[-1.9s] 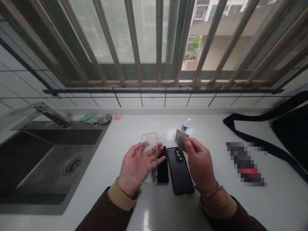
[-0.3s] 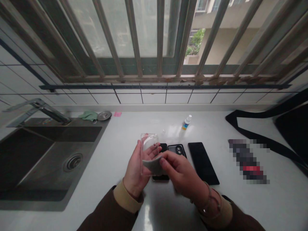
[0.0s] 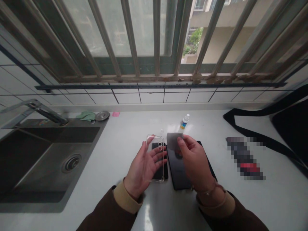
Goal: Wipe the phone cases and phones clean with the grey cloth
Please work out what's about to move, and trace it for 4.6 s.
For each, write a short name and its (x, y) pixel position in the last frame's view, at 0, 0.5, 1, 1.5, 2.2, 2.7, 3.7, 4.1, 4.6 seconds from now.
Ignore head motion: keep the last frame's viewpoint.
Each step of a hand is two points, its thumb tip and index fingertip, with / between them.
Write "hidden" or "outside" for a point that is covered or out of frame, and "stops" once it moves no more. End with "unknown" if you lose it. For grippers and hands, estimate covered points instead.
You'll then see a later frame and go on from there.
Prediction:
clear phone case: (155, 158) (152, 154) (157, 162) (148, 156) (156, 158) (148, 151) (142, 151) (151, 154) (144, 151)
grey cloth: (174, 142) (149, 166) (166, 141) (145, 173) (158, 149) (164, 154) (149, 169) (166, 144) (152, 163)
left hand: (147, 141)/(154, 137) (144, 142)/(150, 138) (151, 142)/(161, 139) (140, 141)/(148, 137) (147, 141)/(155, 136) (142, 138)/(143, 132) (135, 140)/(140, 136) (145, 141)/(149, 137) (138, 140)/(141, 137)
right hand: (177, 138)/(173, 138) (154, 172)/(145, 172) (171, 149)/(164, 140) (152, 178)/(144, 180) (161, 157)/(153, 155) (167, 146)/(163, 149) (154, 171)/(149, 174) (169, 150)/(162, 147) (155, 165)/(150, 167)

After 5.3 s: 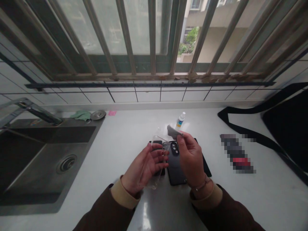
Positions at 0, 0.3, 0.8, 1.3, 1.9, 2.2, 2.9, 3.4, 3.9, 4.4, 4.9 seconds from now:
clear phone case: (155, 162) (156, 167) (157, 163) (145, 151) (152, 158) (148, 156) (138, 173) (164, 162) (165, 157) (158, 159) (143, 153)
grey cloth: (173, 133) (164, 143) (158, 141) (144, 172) (162, 148) (158, 148) (145, 158) (171, 144) (168, 144) (163, 139) (140, 175)
left hand: (152, 143)/(161, 147) (155, 146)/(163, 152) (152, 142)/(162, 145) (138, 137)/(144, 139) (149, 142)/(150, 141) (134, 138)/(146, 135) (136, 142)/(144, 142) (141, 142)/(156, 138) (167, 163)/(167, 143) (151, 141)/(165, 141) (134, 137)/(146, 133)
right hand: (178, 136)/(174, 134) (169, 141)/(165, 143) (165, 149)/(157, 143) (152, 177)/(142, 175) (167, 142)/(163, 144) (160, 148)/(156, 146) (150, 164)/(144, 166) (168, 143)/(165, 147) (165, 143)/(163, 148) (170, 147)/(163, 142) (152, 175)/(142, 173)

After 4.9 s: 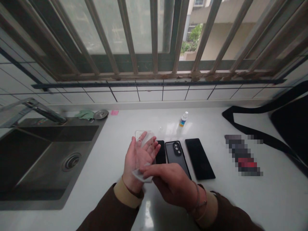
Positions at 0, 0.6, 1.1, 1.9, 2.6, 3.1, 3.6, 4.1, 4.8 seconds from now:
clear phone case: (144, 153) (144, 152) (154, 166) (142, 154) (138, 149) (158, 173) (152, 158) (140, 152) (149, 156)
grey cloth: (141, 175) (145, 162) (175, 134) (141, 170) (156, 150) (169, 140) (165, 141) (155, 154) (174, 141)
left hand: (136, 137)/(147, 133) (139, 137)/(144, 132) (156, 142)/(168, 144) (132, 140)/(139, 135) (126, 138)/(134, 129) (156, 145)/(172, 154) (145, 140)/(160, 141) (127, 139)/(140, 135) (136, 137)/(155, 136)
right hand: (154, 176)/(143, 173) (151, 170)/(141, 169) (177, 142)/(172, 137) (152, 179)/(140, 183) (164, 156)/(156, 150) (175, 138)/(171, 139) (169, 147)/(163, 142) (160, 152)/(155, 152) (178, 141)/(174, 140)

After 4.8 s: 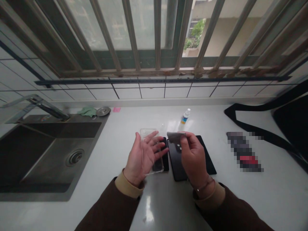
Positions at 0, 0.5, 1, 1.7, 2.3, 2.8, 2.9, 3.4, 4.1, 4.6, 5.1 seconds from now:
clear phone case: (152, 151) (166, 163) (149, 152) (136, 148) (135, 147) (134, 155) (132, 155) (133, 158) (128, 153) stops
grey cloth: (176, 137) (164, 141) (157, 154) (163, 148) (157, 175) (154, 202) (153, 204) (153, 200) (154, 203) (156, 206) (159, 213)
black phone with light edges: (161, 156) (161, 156) (161, 156) (161, 156) (161, 156) (161, 156) (161, 156) (161, 156) (159, 154) (155, 155) (154, 156)
left hand: (138, 133)/(157, 133) (162, 143)/(175, 147) (146, 135)/(148, 136) (139, 139)/(135, 131) (117, 129)/(130, 129) (137, 133)/(136, 138) (136, 135)/(134, 139) (137, 140)/(132, 139) (156, 137)/(155, 137) (159, 142)/(153, 141) (158, 146)/(159, 134)
right hand: (180, 137)/(176, 137) (172, 147)/(165, 142) (168, 159)/(159, 157) (165, 142)/(162, 144) (155, 164)/(156, 167) (157, 196)/(152, 201) (156, 199)/(152, 203) (157, 198)/(155, 200) (157, 199)/(157, 203) (157, 201)/(158, 204) (157, 204)/(157, 207)

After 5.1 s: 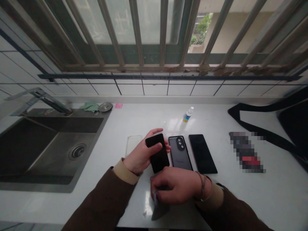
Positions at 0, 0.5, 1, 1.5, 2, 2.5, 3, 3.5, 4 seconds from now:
grey cloth: (159, 208) (175, 134) (148, 163) (161, 178) (164, 172) (159, 146) (167, 152) (158, 146) (165, 156)
black phone with light edges: (158, 153) (158, 161) (149, 152) (141, 147) (150, 145) (163, 155) (150, 144) (154, 149) (149, 146)
left hand: (161, 142)/(162, 131) (151, 134)/(168, 141) (140, 132)/(156, 136) (130, 132)/(145, 130) (144, 132)/(159, 132) (159, 137)/(171, 134) (145, 133)/(161, 134) (151, 135)/(164, 137) (147, 133)/(162, 136)
right hand: (158, 199)/(158, 202) (178, 139)/(172, 132) (153, 172)/(143, 174) (164, 168)/(158, 172) (169, 153)/(161, 155) (165, 152)/(156, 151) (177, 149)/(170, 147) (164, 152)/(156, 152) (174, 150)/(165, 146)

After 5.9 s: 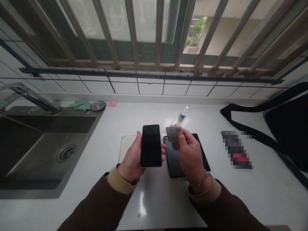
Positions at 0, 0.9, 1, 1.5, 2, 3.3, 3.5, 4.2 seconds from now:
grey cloth: (173, 136) (151, 158) (153, 161) (164, 136) (166, 138) (146, 154) (149, 151) (159, 152)
black phone with light edges: (151, 146) (132, 137) (130, 136) (158, 161) (153, 154) (144, 142) (141, 140) (149, 145)
left hand: (141, 132)/(161, 138) (119, 130)/(133, 125) (119, 130)/(132, 124) (158, 140)/(169, 152) (151, 137)/(165, 145) (134, 131)/(151, 133) (130, 131)/(146, 128) (142, 132)/(143, 128)
right hand: (179, 132)/(173, 127) (156, 155)/(146, 153) (160, 151)/(151, 151) (169, 139)/(161, 136) (170, 137)/(163, 135) (157, 166)/(148, 167) (159, 160)/(150, 161) (160, 147)/(158, 152)

